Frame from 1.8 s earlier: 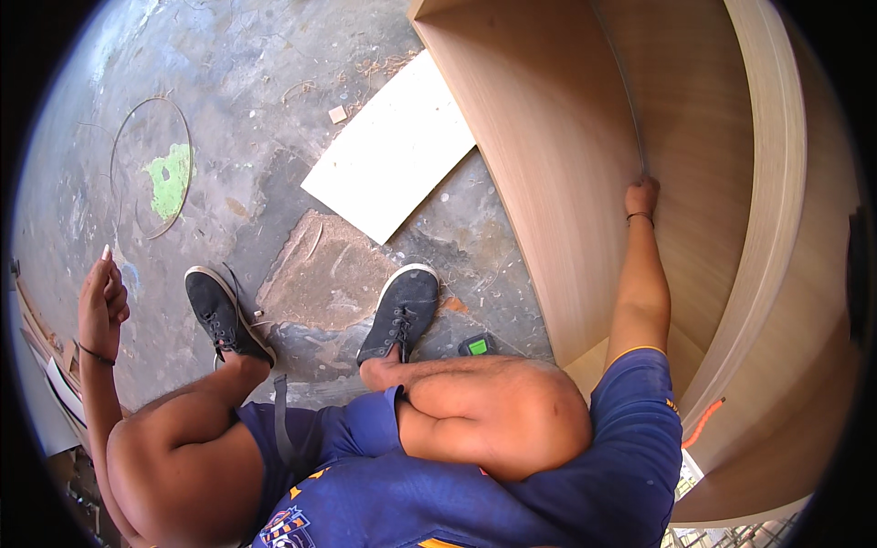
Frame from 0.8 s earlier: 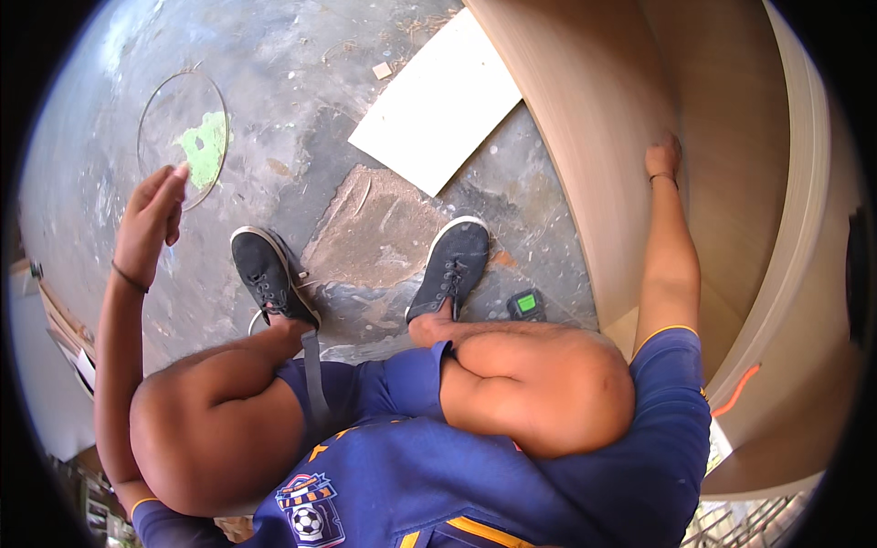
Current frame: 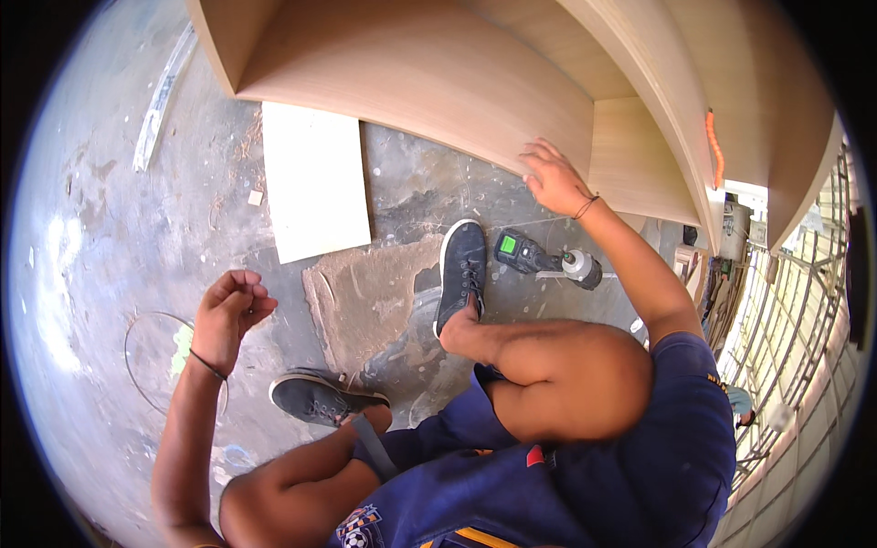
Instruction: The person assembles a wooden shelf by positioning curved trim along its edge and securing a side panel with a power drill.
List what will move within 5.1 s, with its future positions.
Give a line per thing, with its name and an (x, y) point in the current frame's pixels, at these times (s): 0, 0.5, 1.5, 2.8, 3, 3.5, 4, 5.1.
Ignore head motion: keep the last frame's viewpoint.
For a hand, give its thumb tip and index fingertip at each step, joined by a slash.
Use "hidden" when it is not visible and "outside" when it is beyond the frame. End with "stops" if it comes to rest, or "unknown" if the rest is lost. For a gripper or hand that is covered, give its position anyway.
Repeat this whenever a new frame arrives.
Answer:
black and green cordless drill: (547, 260) (547, 260) (536, 262) (508, 185) (507, 181) (495, 149) (465, 4) outside
small screw: hidden hidden hidden (434, 127) (433, 127) (421, 94) outside outside
left hand: (249, 293)/(257, 282) (232, 275)/(237, 266) (470, 163)/(467, 161) (423, 122)/(431, 111) (421, 121)/(427, 112) (415, 111)/(428, 114) (316, 185)/(304, 175) (317, 185)/(305, 175)
right hand: (531, 175)/(523, 156) (491, 249)/(477, 234) (548, 289)/(544, 285) (495, 188)/(496, 170) (492, 185)/(494, 166) (481, 146)/(478, 129) outside outside

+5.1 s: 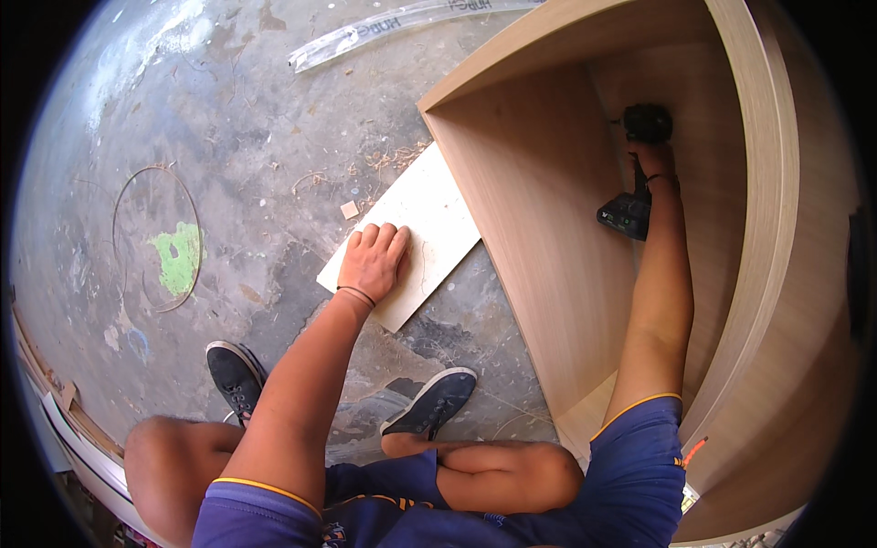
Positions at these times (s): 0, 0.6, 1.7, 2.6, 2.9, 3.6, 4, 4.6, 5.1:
black and green cordless drill: (640, 167) (642, 172) (641, 168) (641, 165) (645, 171) (594, 264) (518, 370) (527, 380) (528, 380)
left hand: (403, 250)/(404, 232) (404, 250)/(405, 232) (402, 250)/(403, 231) (402, 252)/(404, 236) (403, 252)/(405, 236) (402, 250)/(404, 235) (458, 261)/(460, 241) (494, 287)/(497, 254) (505, 291)/(505, 261)
right hand: (630, 145)/(631, 146) (630, 147)/(631, 145) (628, 146)/(631, 141) (631, 146)/(635, 148) (631, 145)/(635, 143) (584, 254)/(591, 240) (511, 363)/(515, 346) (519, 378)/(525, 362) (518, 378)/(525, 365)

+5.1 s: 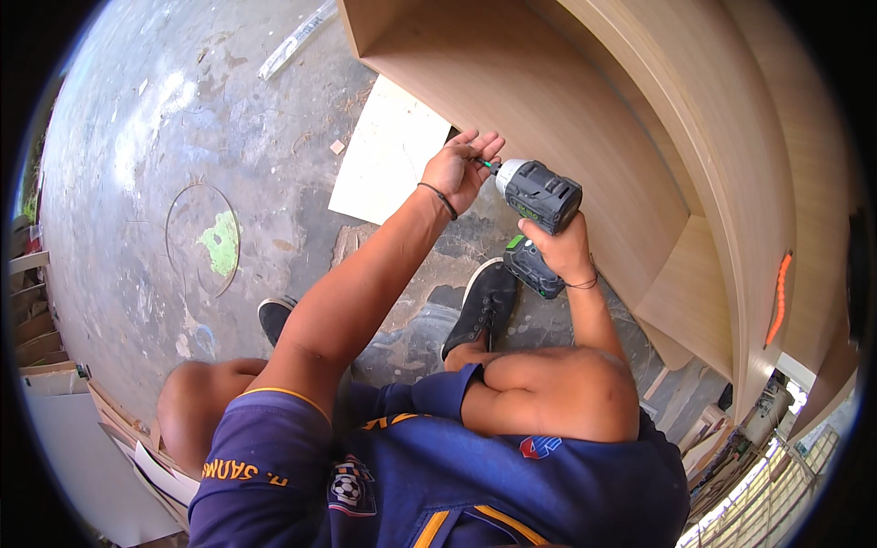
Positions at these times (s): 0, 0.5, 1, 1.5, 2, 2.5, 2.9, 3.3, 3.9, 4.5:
black and green cordless drill: (540, 223) (543, 223) (546, 223) (656, 229) (689, 231) (692, 237) stops
small screw: (477, 159) (481, 157) (574, 157) (642, 163) (682, 187) (682, 197) stops
left hand: (477, 147)/(475, 131) (476, 150)/(468, 137) (501, 155)/(505, 148) (418, 154)/(387, 130) (403, 165)/(344, 140) stops

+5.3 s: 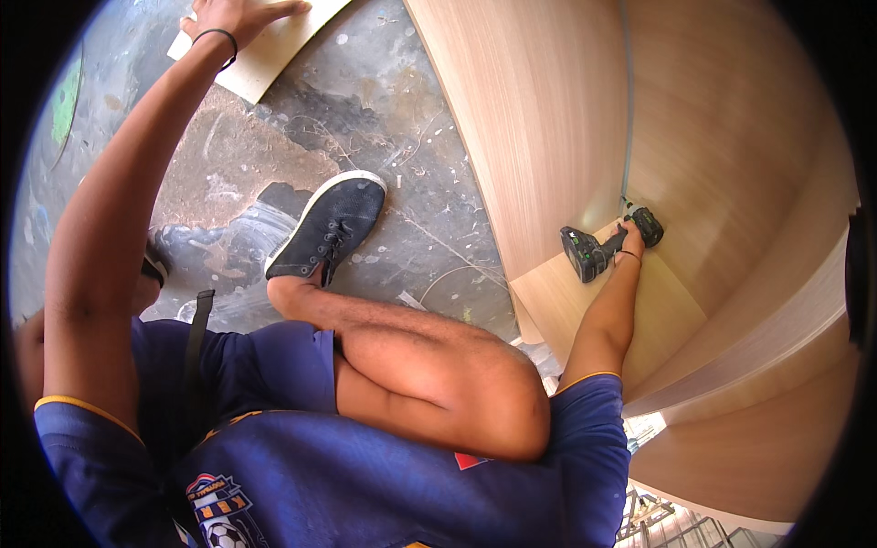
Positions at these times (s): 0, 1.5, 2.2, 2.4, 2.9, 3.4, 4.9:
black and green cordless drill: (612, 241) (614, 245) (617, 211) stops
left hand: (294, 11)/outside outside outside outside outside stops
right hand: (623, 221)/(621, 222) (623, 224)/(621, 225) (635, 209)/(633, 207) stops

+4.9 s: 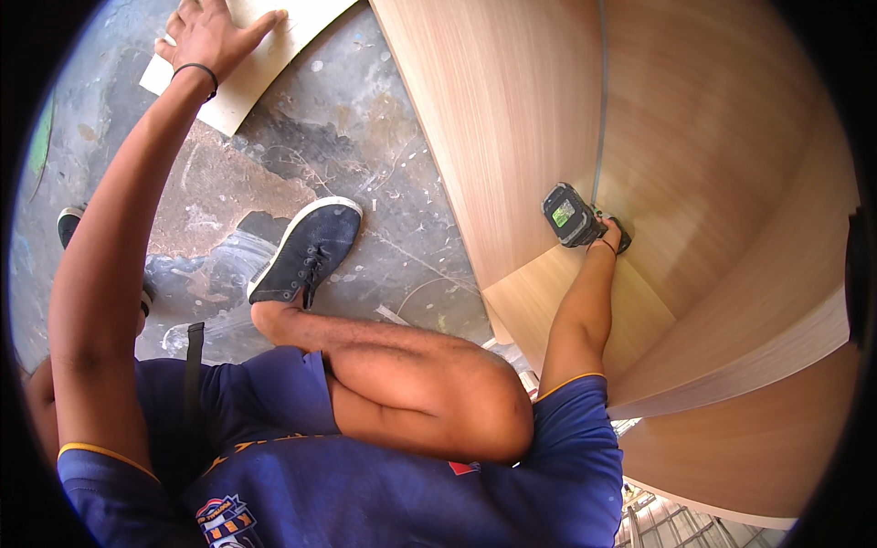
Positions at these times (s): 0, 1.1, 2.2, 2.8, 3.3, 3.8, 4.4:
black and green cordless drill: (584, 221) (583, 223) (583, 228) (585, 229) (475, 241) (356, 245) (335, 122)
orange flexible bit extension: hidden hidden hidden (646, 405) (646, 405) (646, 405) (655, 360)
left hand: (268, 19)/outside (264, 17)/outside (264, 10)/outside (261, 26)/outside (362, 76)/(335, 42) (404, 140)/(405, 126) (396, 26)/(407, 19)
right hand: (605, 217)/(607, 216) (604, 217)/(603, 216) (602, 218)/(601, 217) (602, 216)/(601, 215) (484, 218)/(491, 205) (389, 340)/(430, 285) (635, 370)/(635, 373)

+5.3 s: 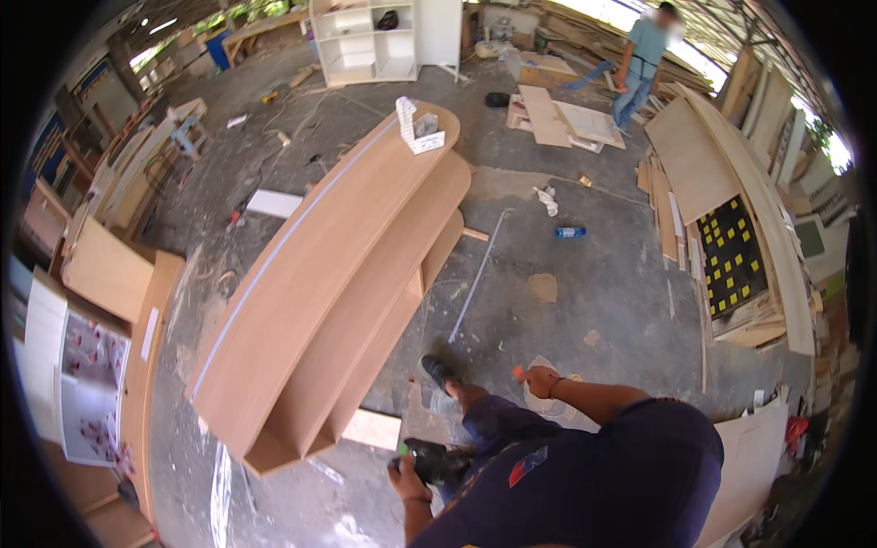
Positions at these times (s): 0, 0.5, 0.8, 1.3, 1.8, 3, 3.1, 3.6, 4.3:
black and green cordless drill: (430, 463) (487, 362) (545, 295) (569, 264) hidden (572, 148) (557, 130) hidden hidden
orange flexible bit extension: (521, 374) (500, 345) (561, 283) (585, 251) hidden hidden hidden hidden hidden
small cardboard box of screws: (422, 130) (422, 130) (422, 130) (422, 130) (421, 131) (425, 109) (412, 94) (404, 56) (382, 54)
left hand: (409, 455)/(404, 454) (494, 351)/(480, 349) (558, 290)/(545, 288) (543, 222)/(535, 234) (429, 164)/(433, 175) (431, 144)/(433, 156) (421, 128)/(422, 138) (408, 84)/(412, 89) (397, 75)/(400, 79)
right hand: (528, 387)/(518, 382) (506, 405)/(505, 358) (550, 328)/(561, 297) (578, 268)/(578, 258) (612, 246)/(617, 246) (575, 143)/(582, 146) (555, 132)/(560, 136) (519, 102)/(522, 106) (465, 54)/(466, 55)

